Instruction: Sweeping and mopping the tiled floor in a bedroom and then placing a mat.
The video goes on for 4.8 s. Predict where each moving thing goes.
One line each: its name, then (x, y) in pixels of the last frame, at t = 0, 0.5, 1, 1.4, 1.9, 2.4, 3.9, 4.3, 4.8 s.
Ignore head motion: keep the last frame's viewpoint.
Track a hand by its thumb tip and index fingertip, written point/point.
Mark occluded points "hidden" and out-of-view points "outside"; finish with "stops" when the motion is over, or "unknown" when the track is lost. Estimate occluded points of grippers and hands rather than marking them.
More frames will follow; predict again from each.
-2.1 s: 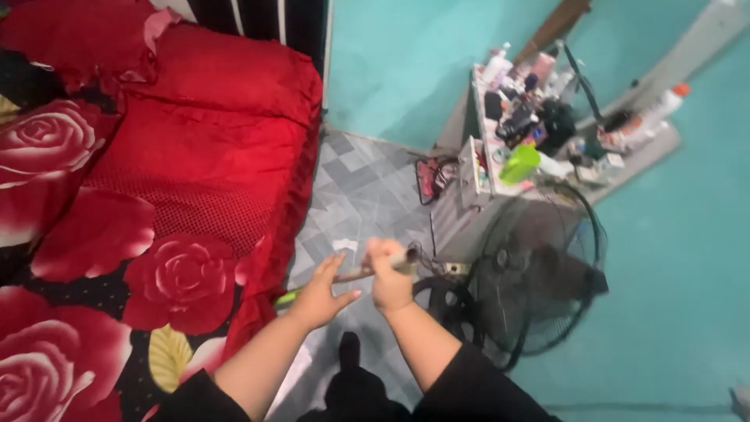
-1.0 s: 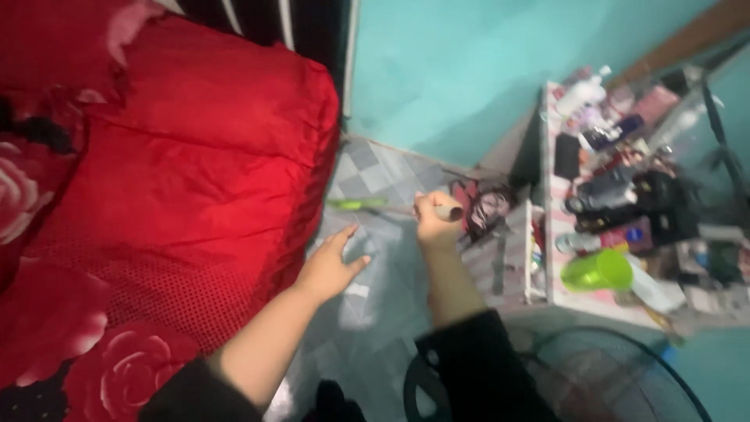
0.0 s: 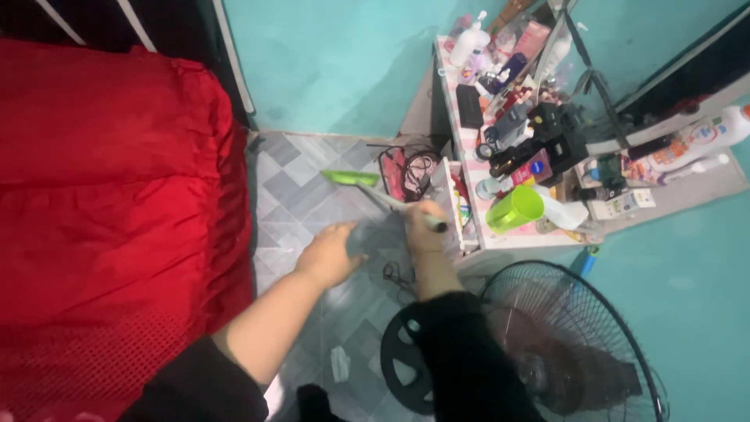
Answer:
broom with green head and grey handle: (393, 203) outside outside outside outside outside hidden hidden hidden
string mop with blue handle: (584, 267) (584, 267) (584, 267) (584, 267) (584, 267) (584, 267) (584, 267) (584, 267) (609, 366)
left hand: (365, 259)/(354, 220) outside/(339, 379) outside outside outside outside outside outside outside/(661, 378)
right hand: (412, 207)/(412, 215) (498, 420)/outside outside outside outside outside (605, 346)/(600, 339) (533, 340)/(533, 329) (518, 329)/(518, 329)

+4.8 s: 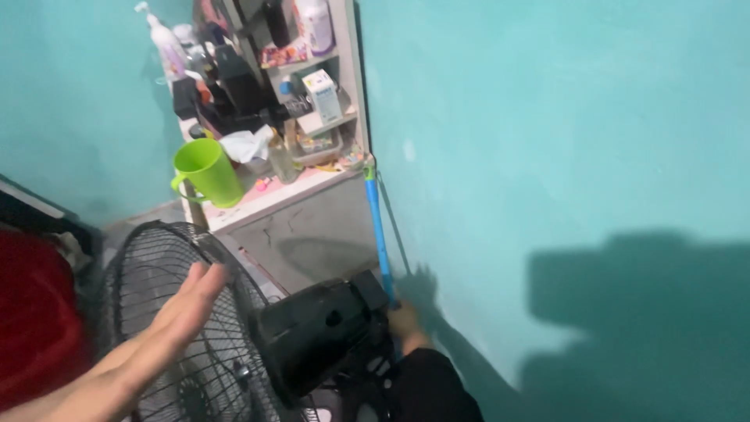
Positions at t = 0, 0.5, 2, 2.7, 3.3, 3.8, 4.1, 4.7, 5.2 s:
string mop with blue handle: (390, 299) (421, 406) hidden hidden hidden outside outside outside outside
left hand: (142, 383)/(207, 290) outside/(143, 390) unknown
right hand: (386, 303)/(392, 302) (405, 390)/(417, 414) unknown

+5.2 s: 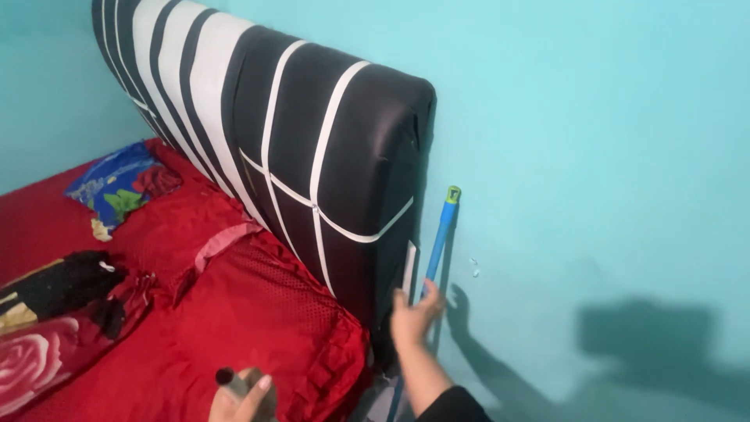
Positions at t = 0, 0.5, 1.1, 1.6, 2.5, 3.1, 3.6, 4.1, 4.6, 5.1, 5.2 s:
broom with green head and grey handle: (237, 388) outside hidden hidden hidden hidden hidden hidden hidden hidden hidden
string mop with blue handle: (424, 299) (383, 344) hidden hidden hidden hidden hidden hidden hidden hidden hidden
left hand: (263, 409)/(263, 412) outside outside unknown
right hand: (400, 292)/(429, 280) outside unknown

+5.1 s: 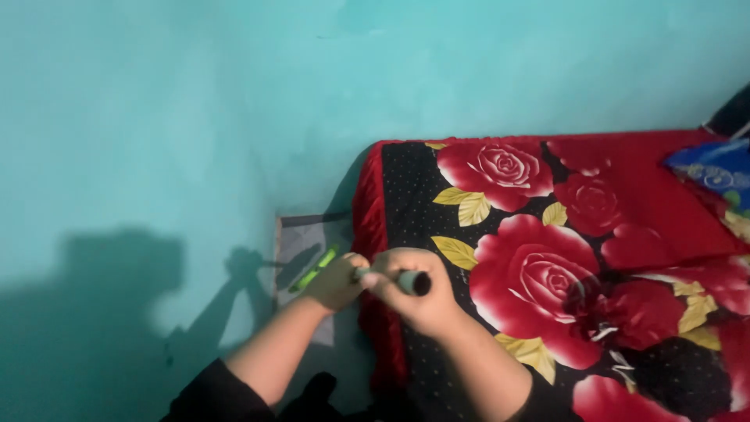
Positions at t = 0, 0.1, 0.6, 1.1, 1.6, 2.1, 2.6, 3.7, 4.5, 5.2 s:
broom with green head and grey handle: (359, 275) (364, 237) (347, 199) (365, 189) (324, 194) (355, 226) (384, 339) (439, 408) outside outside
left hand: (372, 280)/(366, 274) (372, 246)/(367, 245) (355, 224)/(355, 211) (381, 216)/(369, 220) (335, 213)/(329, 213) (373, 247)/(365, 256) (406, 356)/(400, 356) (442, 421)/(446, 415) outside outside
right hand: (365, 286)/(398, 295) (374, 231)/(386, 243) (337, 190)/(347, 190) (379, 153)/(378, 159) (322, 181)/(332, 186) (359, 187)/(364, 197) (408, 336)/(407, 339) (470, 404)/(471, 412) outside outside

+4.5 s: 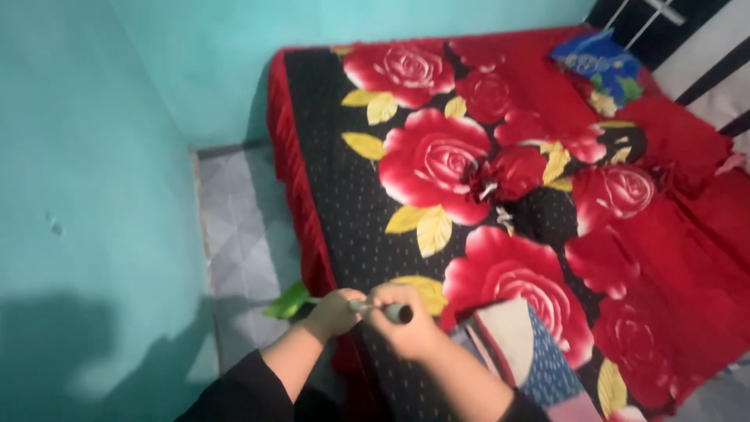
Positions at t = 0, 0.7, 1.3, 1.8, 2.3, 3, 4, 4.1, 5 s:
broom with green head and grey handle: (355, 306) (317, 317) (355, 380) (327, 378) outside outside outside outside outside
left hand: (366, 312)/(367, 308) (329, 323)/(333, 311) (372, 366)/(373, 360) (356, 380)/(334, 381) (355, 415)/(355, 402) outside outside outside outside
right hand: (368, 312)/(382, 319) (322, 326)/(341, 335) (374, 389)/(382, 403) (333, 375)/(343, 389) outside outside outside outside outside

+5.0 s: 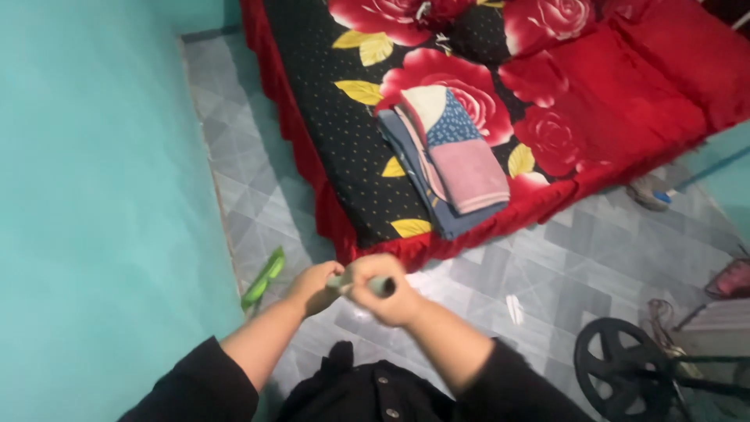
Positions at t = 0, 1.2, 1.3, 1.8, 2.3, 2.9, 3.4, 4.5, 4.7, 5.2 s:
broom with green head and grey handle: (333, 282) outside (707, 406) (644, 278) (723, 231) outside outside (680, 346) (706, 392) (735, 366)
left hand: (351, 282)/(344, 278) outside/(647, 415) (674, 412)/(668, 396) (620, 309)/(619, 303) (689, 256)/(699, 253) outside (713, 261)/(729, 264) (613, 353)/(609, 351) (636, 404)/(627, 402) (680, 369)/(683, 384)
right hand: (351, 290)/(363, 295) outside outside (681, 275)/(707, 290) outside outside outside outside outside outside

